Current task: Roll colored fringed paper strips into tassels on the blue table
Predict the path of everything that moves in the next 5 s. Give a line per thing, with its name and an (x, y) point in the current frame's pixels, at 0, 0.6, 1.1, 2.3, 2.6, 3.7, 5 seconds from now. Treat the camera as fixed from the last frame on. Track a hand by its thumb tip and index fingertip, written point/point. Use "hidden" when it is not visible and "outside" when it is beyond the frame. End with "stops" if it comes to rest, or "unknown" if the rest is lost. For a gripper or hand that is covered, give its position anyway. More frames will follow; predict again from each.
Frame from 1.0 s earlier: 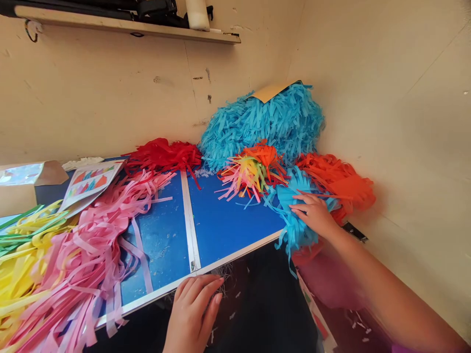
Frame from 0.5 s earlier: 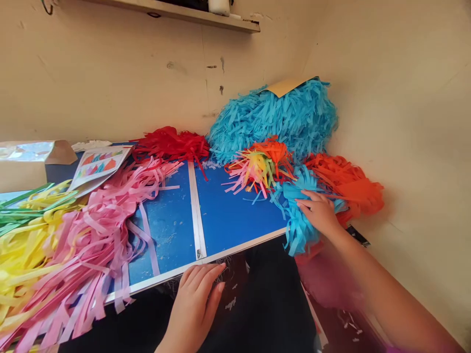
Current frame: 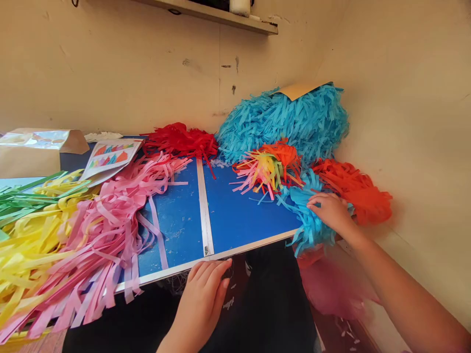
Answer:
left hand: (225, 279)/(232, 264) (223, 280)/(231, 265) (226, 280)/(234, 263) (220, 279)/(232, 264) (225, 279)/(232, 264) (222, 277)/(235, 264) (301, 191)/(301, 203)
right hand: (309, 204)/(308, 207) (300, 207)/(302, 202) (306, 202)/(303, 204) (306, 204)/(302, 208) (303, 209)/(300, 213) (314, 192)/(310, 194) (307, 193)/(304, 197)

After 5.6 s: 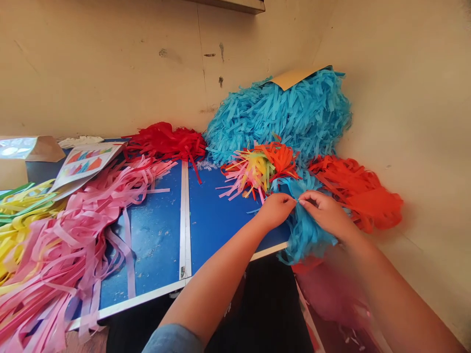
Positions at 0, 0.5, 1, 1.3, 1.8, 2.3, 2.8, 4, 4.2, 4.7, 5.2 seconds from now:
light blue fringed paper strip: (306, 216) (303, 217) (305, 218) (305, 218) (306, 215) (442, 190) (441, 211) (185, 273) (174, 298) (183, 244) (193, 238)
left hand: (294, 202)/(295, 211) (294, 202)/(296, 211) (297, 207)/(299, 210) (297, 209)/(299, 210) (292, 205)/(293, 209) (278, 203)/(275, 203) (331, 255)/(326, 222) (165, 265)/(172, 261) (165, 286)/(173, 272) (153, 251)/(157, 241) (214, 304)/(217, 273)
right hand: (301, 200)/(298, 204) (301, 201)/(298, 204) (300, 200)/(298, 204) (300, 201)/(298, 204) (306, 199)/(305, 202) outside outside/(467, 222) (197, 263)/(206, 223) (184, 276)/(191, 281) (205, 224)/(199, 227) (204, 223)/(196, 213)

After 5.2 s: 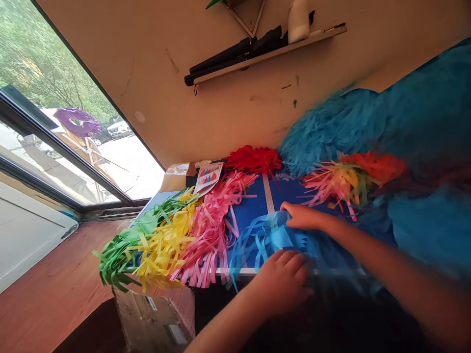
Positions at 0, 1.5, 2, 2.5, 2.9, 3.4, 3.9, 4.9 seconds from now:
light blue fringed paper strip: (280, 233) (294, 228) (291, 227) (297, 245) (294, 244) (288, 235) (292, 238) (292, 241)
left hand: (312, 292)/(311, 267) (291, 271)/(274, 229) (286, 259)/(286, 242) (301, 297)/(291, 258) (295, 270)/(288, 262) (277, 238)/(273, 237) (291, 232)/(285, 225) (281, 241)/(283, 233)
right hand: (290, 223)/(280, 213) (320, 242)/(333, 234) (306, 280)/(297, 255) (312, 276)/(303, 275) (305, 256)/(303, 261) (296, 232)/(302, 235) (298, 229)/(307, 234) (307, 257)/(291, 223)

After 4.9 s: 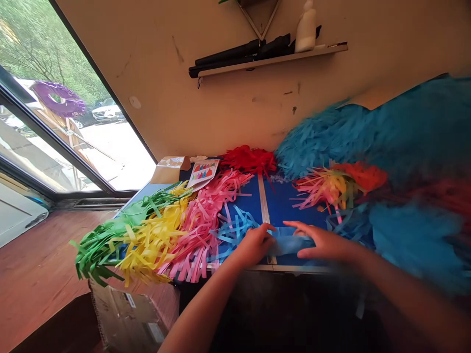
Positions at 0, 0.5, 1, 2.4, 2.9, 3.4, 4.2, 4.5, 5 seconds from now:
light blue fringed paper strip: (284, 240) (286, 237) (283, 237) (277, 228) (281, 229) (280, 229) (277, 238) (278, 239) (282, 241)
left hand: (273, 239)/(276, 232) (273, 234)/(273, 228) (268, 230)/(267, 233) (238, 209)/(243, 209) (302, 264)/(287, 230) (282, 263)/(267, 225) (268, 241)/(266, 230) (267, 238)/(264, 228) (270, 243)/(271, 225)
right hand: (298, 255)/(284, 223) (300, 231)/(299, 232) (298, 228)/(294, 225) (301, 221)/(294, 219) (298, 217)/(292, 215) (301, 214)/(292, 213) (291, 231)/(286, 227) (293, 231)/(290, 234) (297, 233)/(295, 235)

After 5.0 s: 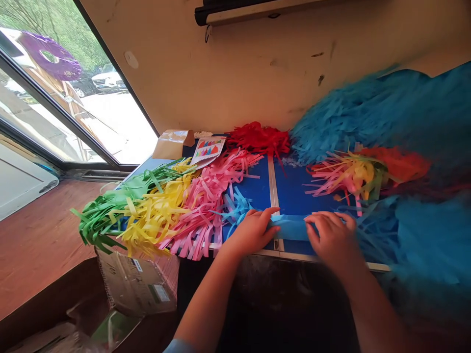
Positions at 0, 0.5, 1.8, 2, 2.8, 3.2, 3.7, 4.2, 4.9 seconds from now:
left hand: (278, 228)/(280, 210) (275, 221)/(268, 227) (294, 258)/(301, 247) (287, 250)/(294, 245) (276, 224)/(271, 225) (269, 222)/(266, 223) (266, 219)/(265, 220) (285, 219)/(271, 201) (266, 218)/(270, 218)
right hand: (310, 221)/(307, 223) (310, 221)/(302, 222) (308, 250)/(303, 254) (305, 257)/(305, 259) (300, 221)/(302, 228) (297, 216)/(301, 221) (301, 212)/(304, 219) (303, 217)/(305, 224) (310, 214)/(307, 218)

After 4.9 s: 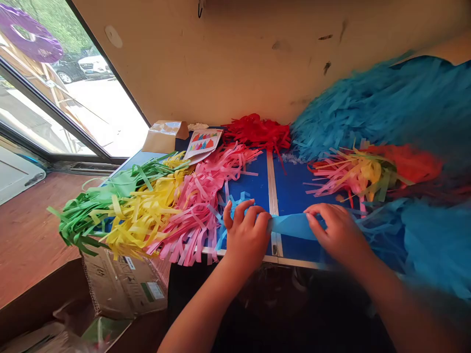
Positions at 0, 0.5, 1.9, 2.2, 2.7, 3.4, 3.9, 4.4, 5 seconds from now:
light blue fringed paper strip: (290, 226) (298, 237) (292, 225) (292, 220) (289, 219) (287, 217) (281, 214) stops
left hand: (264, 221)/(268, 220) (296, 285)/(294, 249) (279, 222)/(273, 222) (278, 215)/(273, 211) (277, 215)/(270, 217) (275, 215)/(263, 215) (265, 206)/(259, 209) (264, 204)/(260, 203) (265, 200)/(259, 199)
right hand: (311, 217)/(308, 221) (316, 279)/(310, 273) (307, 221)/(311, 231) (307, 216)/(307, 221) (304, 209)/(304, 211) (305, 207)/(303, 212) (301, 209)/(301, 205) (302, 206)/(299, 202) (310, 206)/(301, 196)

